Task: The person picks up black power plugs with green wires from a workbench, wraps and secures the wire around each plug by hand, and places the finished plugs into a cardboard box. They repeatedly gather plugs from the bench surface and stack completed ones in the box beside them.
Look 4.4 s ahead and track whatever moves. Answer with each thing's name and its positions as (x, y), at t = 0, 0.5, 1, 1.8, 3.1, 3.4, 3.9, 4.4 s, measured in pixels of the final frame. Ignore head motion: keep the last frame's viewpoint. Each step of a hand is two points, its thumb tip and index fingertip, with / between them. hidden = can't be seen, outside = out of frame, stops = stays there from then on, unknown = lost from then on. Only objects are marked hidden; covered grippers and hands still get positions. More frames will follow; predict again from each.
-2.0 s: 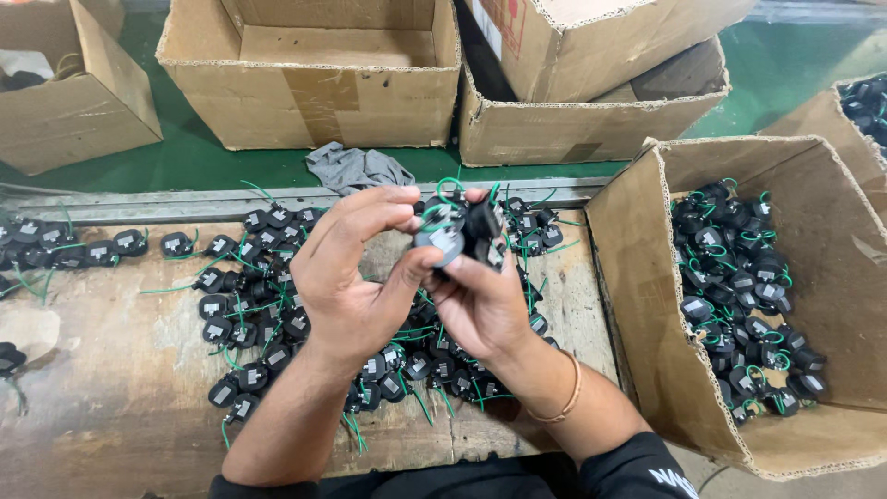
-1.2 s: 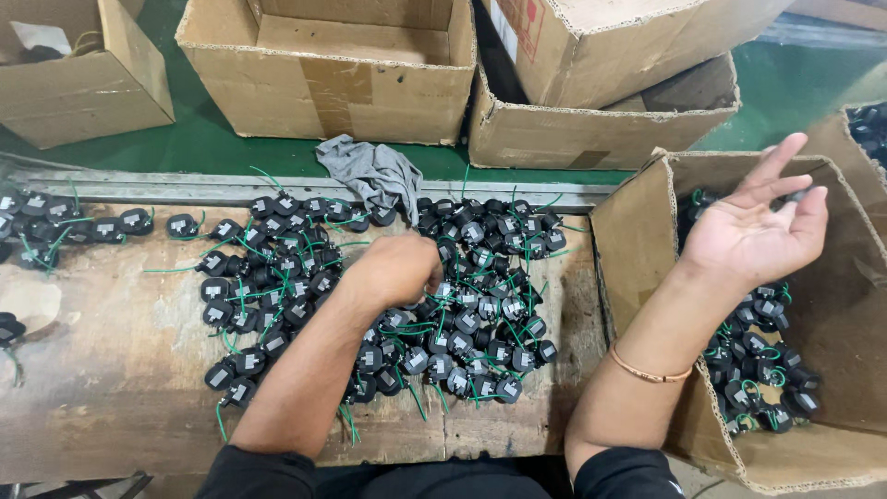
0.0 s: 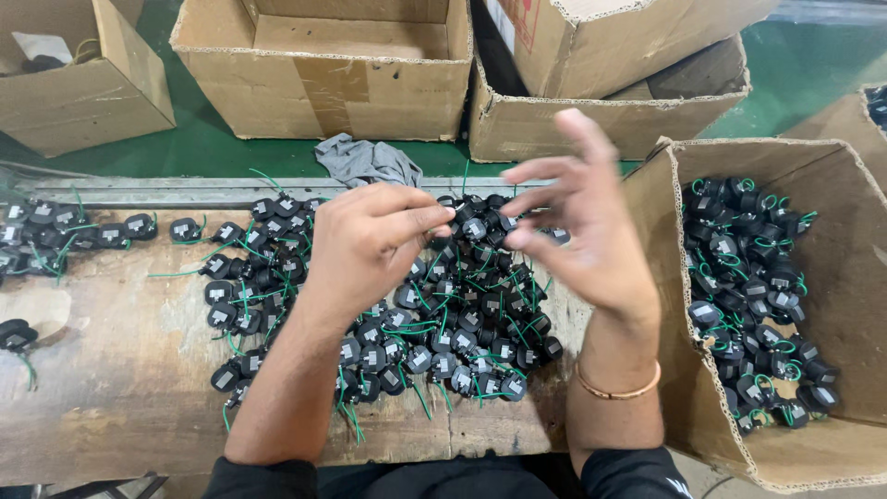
black plug with green wire: hidden (451, 264) (458, 260) (563, 201) hidden (556, 215) (560, 218) hidden
black plug with green wire: hidden hidden hidden (399, 270) (486, 240) (530, 220) (534, 223) (554, 197)
left hand: (428, 226)/(444, 216) (447, 251)/(456, 234) (468, 249)/(433, 235) (404, 256)/(407, 250) (448, 222)/(440, 206) (409, 239)/(438, 198) (399, 225)/(405, 217) (397, 186)/(386, 164)
right hand: (519, 239)/(561, 133) (446, 289)/(433, 250) (447, 273)/(442, 237) (516, 210)/(531, 154) (466, 258)/(487, 221) (494, 236)/(522, 199) (496, 238)/(525, 202) (524, 212)/(547, 148)

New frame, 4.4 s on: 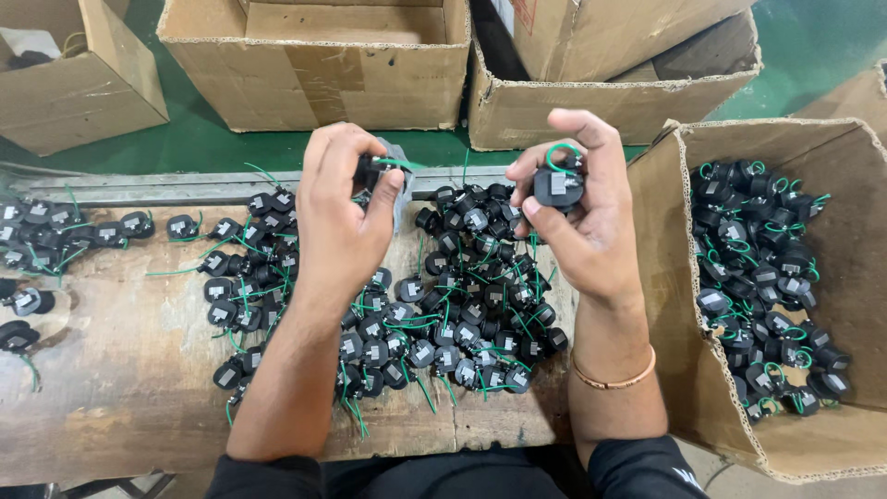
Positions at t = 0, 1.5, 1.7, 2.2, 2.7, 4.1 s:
black plug with green wire: (557, 186) hidden (543, 204) (554, 201) (536, 207) hidden
black plug with green wire: (374, 172) (505, 237) (578, 225) (593, 224) (572, 224) (511, 237)
black plug with green wire: hidden hidden hidden hidden (392, 173) (465, 232)
left hand: (395, 178)/(383, 156) (450, 207)/(436, 188) (437, 223)/(442, 172) (406, 232)/(419, 210) (418, 186)/(401, 152) (448, 235)/(443, 215)
right hand: (526, 202)/(548, 135) (470, 257)/(493, 217) (510, 233)/(557, 207) (518, 226)/(566, 207) (501, 227)/(537, 205) (460, 264)/(475, 213)

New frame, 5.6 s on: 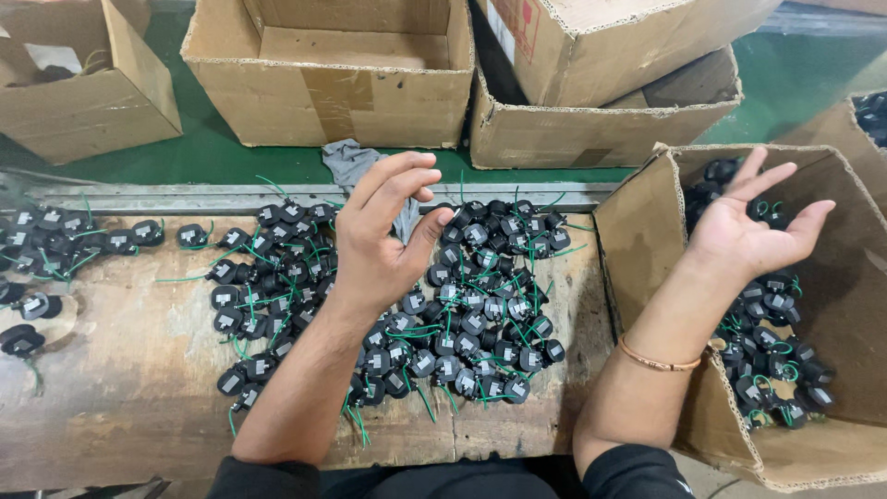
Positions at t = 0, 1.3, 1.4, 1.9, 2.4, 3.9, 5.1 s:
pile of black plugs with green wires: (277, 291) (277, 291) (277, 291) (277, 291) (313, 315) (342, 261) (388, 304)
left hand: (451, 210)/(435, 176) (437, 243)/(433, 225) (437, 238)/(432, 215) (313, 397)/(279, 366) (348, 404)/(303, 329) (342, 268)/(327, 216) (57, 195)/outside
right hand: (834, 195)/(772, 195) (662, 185)/(677, 173) (704, 204)/(718, 192) (755, 324)/(793, 286) (419, 483)/(383, 471) (457, 434)/(453, 424) (419, 440)/(425, 430)

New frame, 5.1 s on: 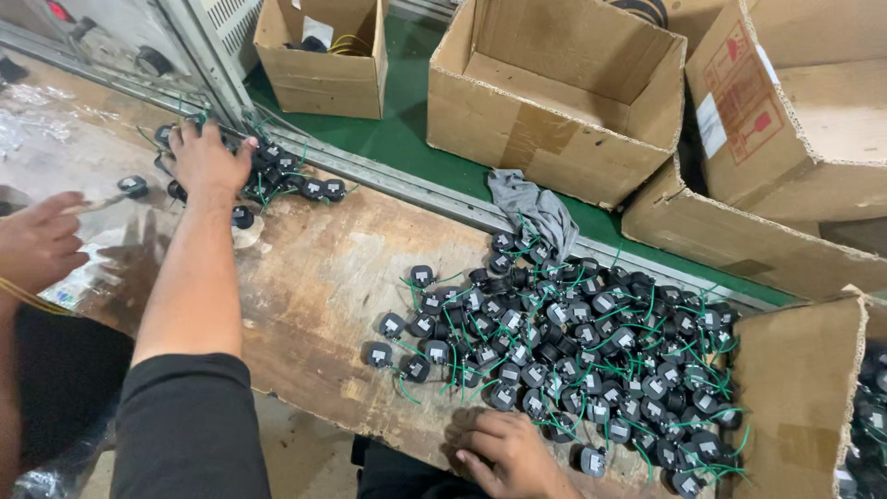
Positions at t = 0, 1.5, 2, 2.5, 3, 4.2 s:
cluster of black plugs with green wires: (243, 164) (421, 248) (419, 263) (419, 268) (437, 272) (437, 272)
left hand: (269, 127)/(213, 96) (428, 253)/(414, 206) (273, 237)/(240, 212) (402, 266)/(393, 219) (453, 198)/(457, 140) (350, 309)/(343, 296)
right hand: (463, 458)/(472, 451) (434, 469)/(435, 453) (435, 462)/(439, 450) (433, 461)/(437, 450) (433, 445)/(430, 433) (499, 470)/(504, 467)

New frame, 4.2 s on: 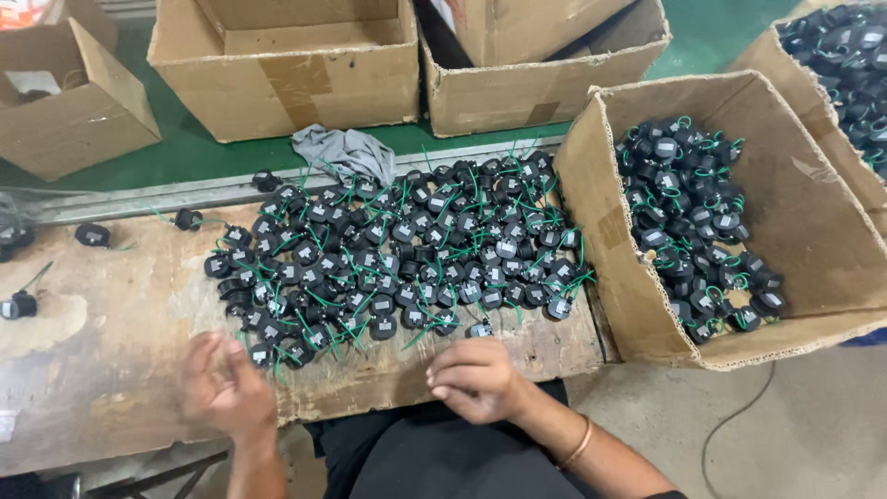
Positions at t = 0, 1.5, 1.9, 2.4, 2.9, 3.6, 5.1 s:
black plug with green wire: hidden (461, 363) (454, 374) (475, 363) (469, 383) hidden hidden
black plug with green wire: hidden hidden hidden hidden (451, 376) (468, 357) hidden
left hand: (236, 332)/(220, 324) (443, 357)/(446, 346) (456, 359)/(434, 346) (428, 275)/(428, 269) (449, 351)/(448, 344) (435, 342)/(426, 329) (428, 339)/(404, 329)
right hand: (435, 385)/(437, 380) (458, 383)/(459, 347) (454, 385)/(454, 356) (463, 373)/(457, 337) (446, 395)/(441, 351) (455, 373)/(461, 343) (444, 388)/(453, 362)

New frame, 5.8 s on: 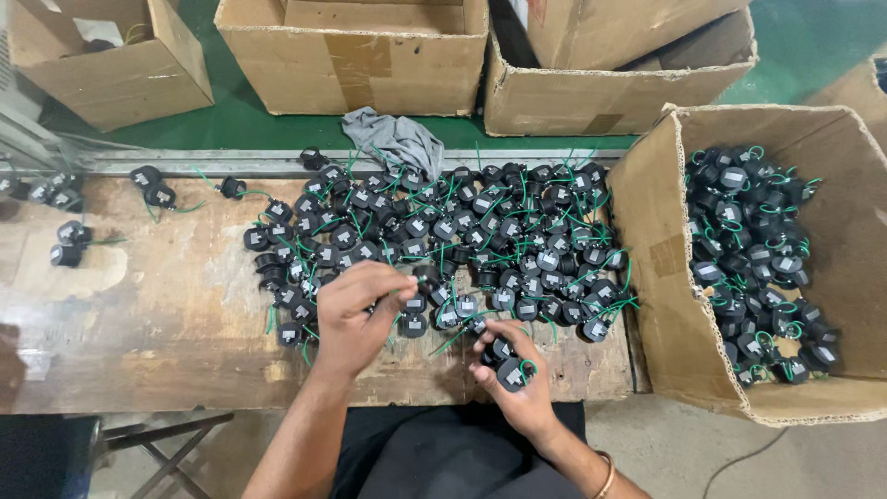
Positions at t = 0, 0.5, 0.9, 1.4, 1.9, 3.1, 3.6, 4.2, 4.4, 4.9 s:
black plug with green wire: (514, 374) (505, 379) (492, 394) (799, 310) hidden hidden hidden hidden hidden hidden
black plug with green wire: hidden (474, 361) (461, 379) (762, 282) hidden hidden hidden hidden hidden hidden
black plug with green wire: hidden hidden hidden hidden (382, 265) (525, 263) (627, 207) (583, 226) hidden hidden
black plug with green wire: hidden hidden hidden hidden hidden hidden hidden hidden (470, 234) (513, 213)
left hand: (410, 292)/(411, 282) (458, 365)/(467, 349) (466, 368)/(451, 357) (382, 295)/(379, 272) (393, 264)/(391, 255) (537, 258)/(508, 234) (448, 252)/(442, 240) (450, 226)/(466, 218) (457, 201)/(473, 188) (486, 225)/(479, 191)
right hand: (471, 372)/(485, 330) (464, 383)/(474, 346) (457, 390)/(466, 360) (730, 297)/(764, 267) (754, 269)/(777, 245) (532, 274)/(527, 234) (594, 213)/(615, 154) (543, 254)/(541, 179) (475, 278)/(455, 208) (484, 251)/(511, 196)

